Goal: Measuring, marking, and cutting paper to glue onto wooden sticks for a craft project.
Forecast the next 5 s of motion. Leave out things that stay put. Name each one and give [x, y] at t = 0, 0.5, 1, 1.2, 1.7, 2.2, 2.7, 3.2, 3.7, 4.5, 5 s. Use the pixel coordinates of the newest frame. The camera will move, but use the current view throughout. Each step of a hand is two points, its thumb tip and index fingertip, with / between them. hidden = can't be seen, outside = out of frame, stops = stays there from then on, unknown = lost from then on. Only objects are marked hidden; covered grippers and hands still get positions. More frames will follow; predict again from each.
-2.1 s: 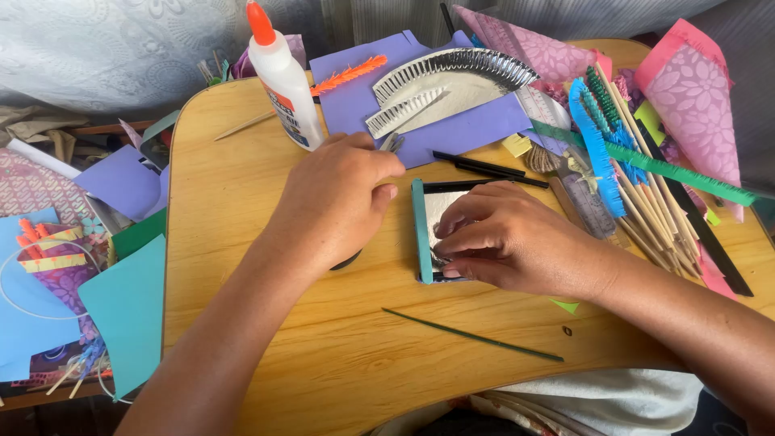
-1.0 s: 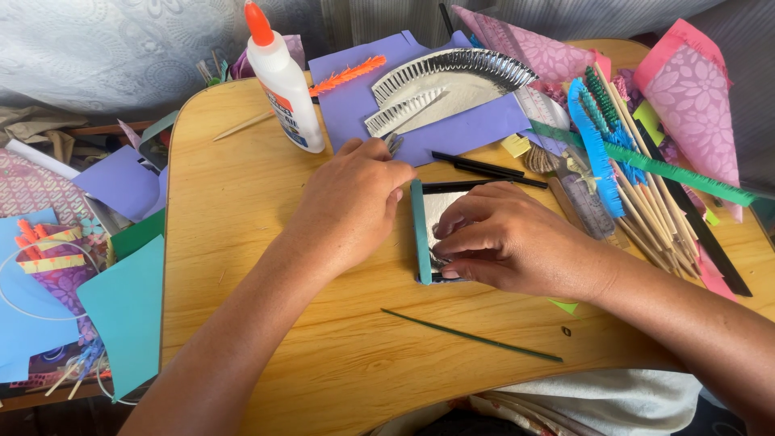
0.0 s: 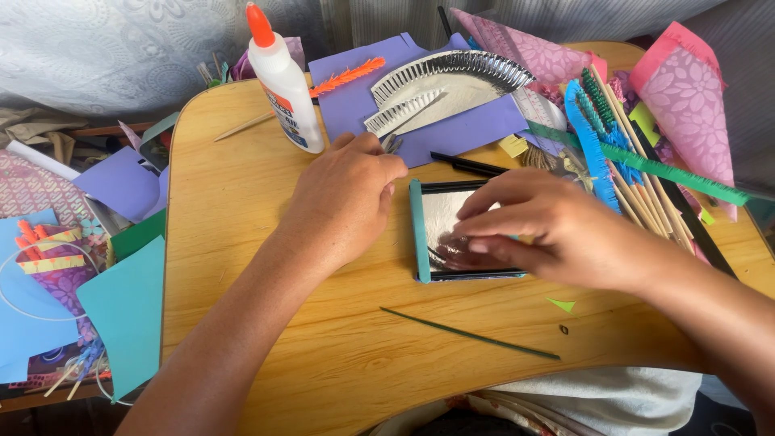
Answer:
teal paper sheet: [126, 314] [126, 314] [126, 314] [126, 314] [126, 314] [126, 314] [126, 314] [145, 316] [103, 281] [221, 288] [274, 313]
left hand: [381, 183]/[396, 187] [380, 180]/[397, 173] [384, 180]/[397, 170] [385, 179]/[396, 170] [383, 174]/[393, 166] [380, 163]/[385, 163] outside [191, 242]/[133, 262] [55, 223]/[43, 242] [295, 257]/[312, 188] [365, 203]/[321, 181]
right hand: [472, 253]/[452, 235] [619, 188]/[609, 172] [584, 221]/[594, 188] [579, 238]/[590, 236] [585, 180]/[578, 168] [568, 206]/[572, 178] [561, 199]/[583, 187] [564, 192]/[593, 184] [559, 194]/[577, 188] [544, 225]/[542, 194] [540, 186]/[537, 153]

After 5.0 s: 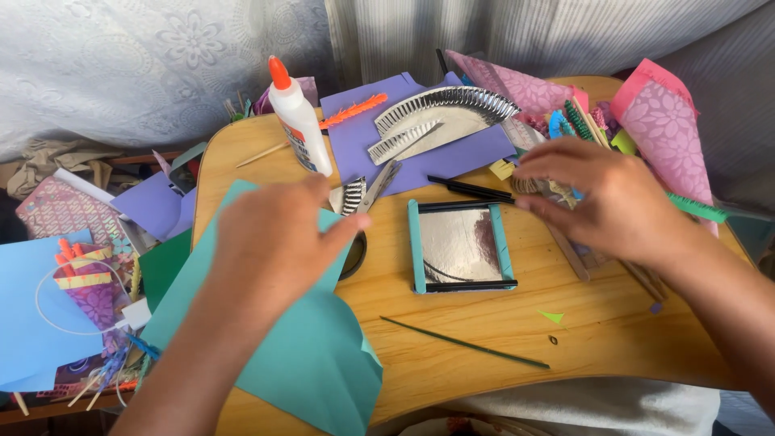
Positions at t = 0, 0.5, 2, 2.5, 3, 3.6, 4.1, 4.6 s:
teal paper sheet: [281, 321] [283, 293] stops
purple paper sheet: [418, 157] [416, 152] [420, 50] [598, 148] [712, 210] hidden hidden hidden
large curved silver plate piece: [451, 113] [436, 110] [467, 31] [640, 144] [759, 222] hidden hidden hidden
narrow ribbed silver plate strip: [404, 140] [404, 140] [426, 37] hidden hidden hidden hidden hidden
stick with orange paper fringe: [339, 116] [339, 116] [279, 55] hidden hidden [277, 52] stops
bunch of short black sticks: [477, 191] [477, 191] [477, 191] [477, 191] [477, 191] [477, 191] [496, 190] [518, 200]
left hand: [363, 219]/[326, 200] [291, 151]/[280, 97] [239, 129]/[237, 126] unknown
right hand: [520, 203]/[515, 174] [436, 127]/[432, 55] [471, 14]/[475, 1] unknown

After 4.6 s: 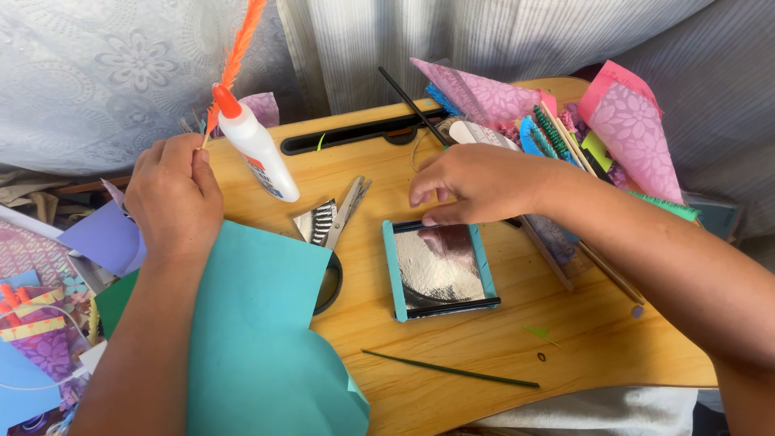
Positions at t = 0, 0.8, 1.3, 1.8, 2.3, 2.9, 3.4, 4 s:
white glue bottle with orange cap: [260, 155] [260, 155] [260, 155] [260, 155] [260, 155] [260, 155] [260, 155] [323, 125]
small ribbed silver plate scrap: [316, 223] [316, 223] [316, 223] [315, 223] [326, 200] [734, 138] hidden hidden
stick with orange paper fringe: [232, 65] [227, 65] [226, 70] [232, 69] [225, 69] [209, 67] [208, 68] [262, 117]
foil square with teal and black stick frame: [438, 268] [437, 264] [422, 244] stops
bunch of short black sticks: [503, 216] [473, 201] stops
left hand: [194, 160]/[200, 146] [194, 160]/[197, 145] [195, 161]/[200, 146] [200, 157]/[201, 151] [197, 160]/[198, 150] [194, 158]/[192, 131] [212, 165]/[213, 130] [242, 184]/[251, 166]
right hand: [427, 225]/[424, 212] [456, 313]/[442, 298] [439, 289]/[423, 275] [324, 219]/[325, 196] [330, 185]/[319, 173] [729, 114]/[741, 106] [364, 170]/[362, 111] [332, 148]/[319, 125]

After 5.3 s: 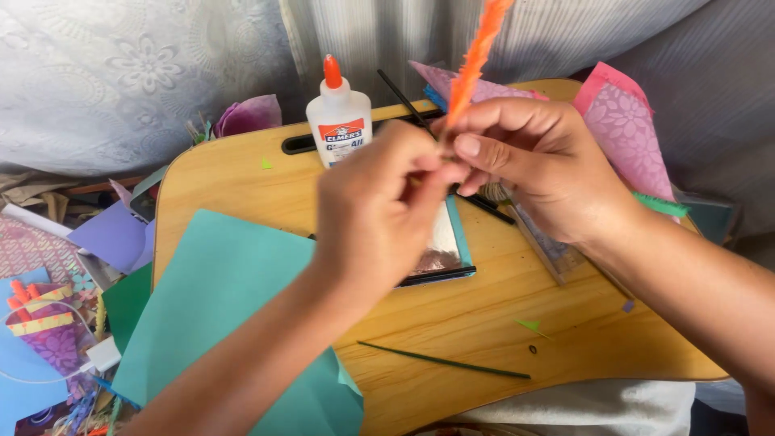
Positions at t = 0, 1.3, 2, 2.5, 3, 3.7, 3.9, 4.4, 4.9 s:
white glue bottle with orange cap: [340, 125] [340, 125] [340, 125] [340, 125] [340, 125] [340, 125] [340, 125] [338, 127] [245, 145]
stick with orange paper fringe: [470, 70] [330, 127] [223, 283] [139, 234] [546, 158] [565, 157] stops
thin dark green stick: [443, 361] [443, 361] [454, 333] [488, 357] [698, 242] [439, 307] [289, 253] [307, 154] [191, 177]
left hand: [447, 159]/[426, 178] [436, 236]/[422, 276] [271, 184]/[286, 189] [269, 184]/[284, 187] [577, 208]/[552, 259] [441, 221]/[441, 232] [323, 184]/[299, 207] [358, 146]/[326, 108] [265, 155]/[238, 132]
right hand: [465, 146]/[447, 129] [413, 232]/[407, 212] [436, 350]/[427, 353] [511, 373]/[479, 335] [748, 277]/[690, 245] [527, 340]/[514, 307] [461, 299]/[458, 242] [351, 143]/[347, 100] [356, 245]/[330, 237]

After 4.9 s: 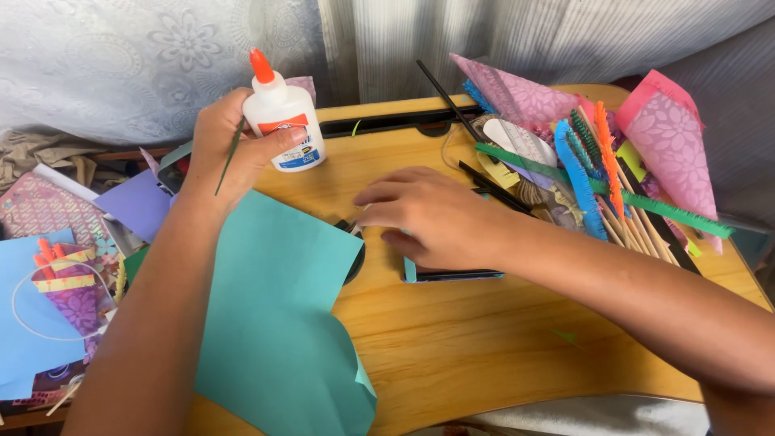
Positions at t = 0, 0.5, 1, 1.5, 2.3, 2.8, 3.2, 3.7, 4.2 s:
teal paper sheet: [274, 309] [274, 309] [265, 318] [286, 312] [277, 302] [275, 313] [285, 292] [303, 289] [285, 288]
thin dark green stick: [231, 151] [163, 211] [276, 342] [239, 258] [259, 293] [281, 364] [297, 340] [371, 311] [303, 306]
black-handled scissors: [355, 233] [354, 227] [362, 192] [573, 316] [572, 321] [565, 313] [564, 312] [557, 303] [557, 303]
left hand: [303, 137]/[278, 111] [198, 167]/[188, 156] [309, 313]/[287, 261] [276, 258]/[292, 220] [273, 296]/[280, 244] [314, 387]/[276, 352] [328, 363]/[290, 325] [384, 252]/[374, 268] [343, 293]/[333, 259]
right hand: [387, 236]/[362, 225] [368, 212]/[352, 214] [378, 158]/[367, 158] [581, 297]/[574, 312] [545, 319]/[559, 313] [545, 310]/[557, 307] [559, 312]/[555, 310] [589, 238]/[589, 229] [554, 227]/[551, 177]

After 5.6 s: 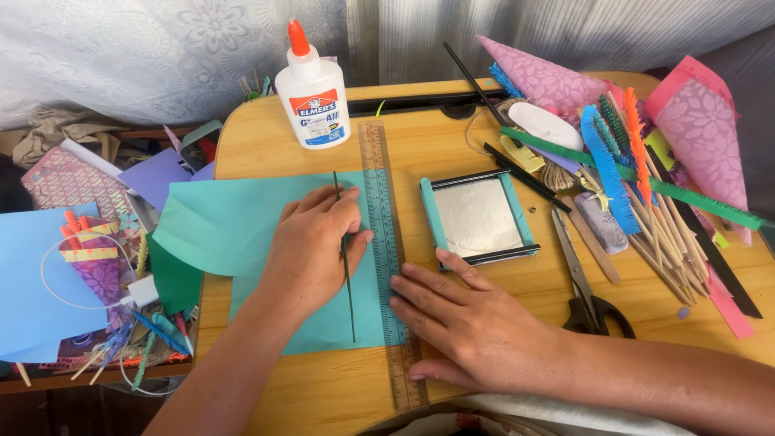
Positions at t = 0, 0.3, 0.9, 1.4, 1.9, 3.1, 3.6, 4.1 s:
left hand: [365, 235]/[346, 236] [366, 236]/[348, 233] [389, 259]/[372, 217] [378, 253]/[357, 221] [374, 247]/[350, 222] [387, 244]/[388, 212] [388, 246]/[374, 237] [386, 248]/[376, 236]
right hand: [406, 373]/[394, 303] [409, 372]/[398, 298] [401, 341]/[393, 213] [399, 350]/[392, 228] [401, 346]/[393, 224] [436, 396]/[397, 356] [449, 399]/[450, 378] [423, 400]/[415, 373]

